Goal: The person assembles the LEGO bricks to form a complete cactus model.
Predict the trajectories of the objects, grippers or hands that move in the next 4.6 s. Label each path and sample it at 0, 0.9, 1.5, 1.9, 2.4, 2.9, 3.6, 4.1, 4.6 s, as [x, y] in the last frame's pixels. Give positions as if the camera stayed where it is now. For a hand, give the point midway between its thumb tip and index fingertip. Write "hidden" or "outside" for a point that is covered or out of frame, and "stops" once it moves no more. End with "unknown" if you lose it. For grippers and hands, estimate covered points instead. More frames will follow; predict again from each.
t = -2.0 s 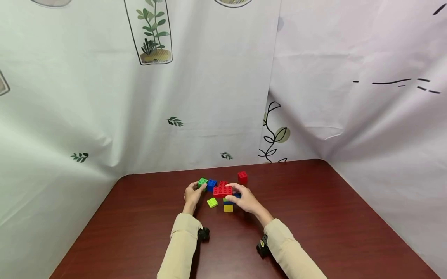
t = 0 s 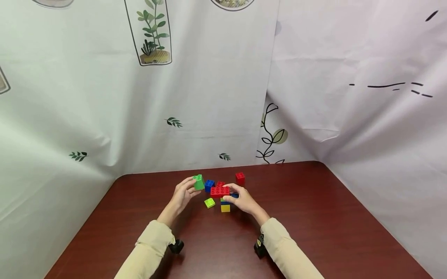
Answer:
green square LEGO brick: [198, 182] [206, 185] [208, 186] stops
left hand: [192, 180] [200, 183] [204, 184] [208, 185] stops

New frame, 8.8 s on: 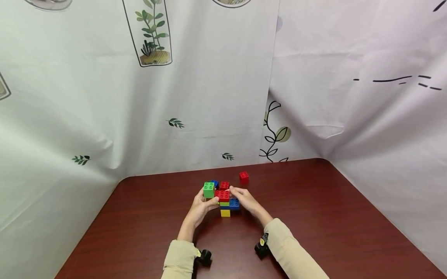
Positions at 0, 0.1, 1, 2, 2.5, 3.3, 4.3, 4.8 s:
multicolored LEGO assembly with yellow base: [225, 204] [224, 204] [216, 210] [214, 213] [214, 213] [216, 210] [219, 206] [219, 205]
green square LEGO brick: [209, 190] [209, 190] [201, 193] [199, 194] [199, 194] [200, 195] [202, 193] [202, 192]
flat lime green LEGO brick: hidden hidden hidden hidden [221, 198] [233, 192] [235, 197] [234, 199]
left hand: [212, 193] [212, 193] [204, 198] [202, 200] [202, 201] [205, 200] [207, 196] [207, 196]
right hand: [226, 191] [226, 191] [212, 200] [209, 207] [216, 201] [227, 195] stops

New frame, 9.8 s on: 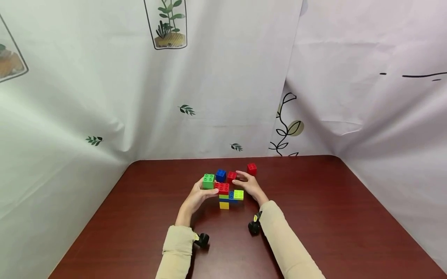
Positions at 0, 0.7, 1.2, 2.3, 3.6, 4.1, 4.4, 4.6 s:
red square LEGO brick: [232, 177] [238, 179] [244, 181] [249, 180] [243, 182] stops
right hand: [231, 177] [238, 178] [245, 181] [249, 177] [241, 178] stops

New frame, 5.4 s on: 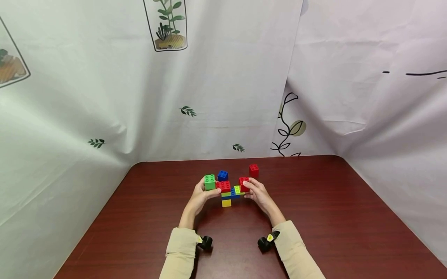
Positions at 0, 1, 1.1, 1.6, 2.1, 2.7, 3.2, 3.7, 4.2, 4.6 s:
right hand: [241, 184] [240, 183] [240, 182] [241, 183] [241, 184] [240, 184] [247, 179] [244, 179] [256, 172] [257, 170]

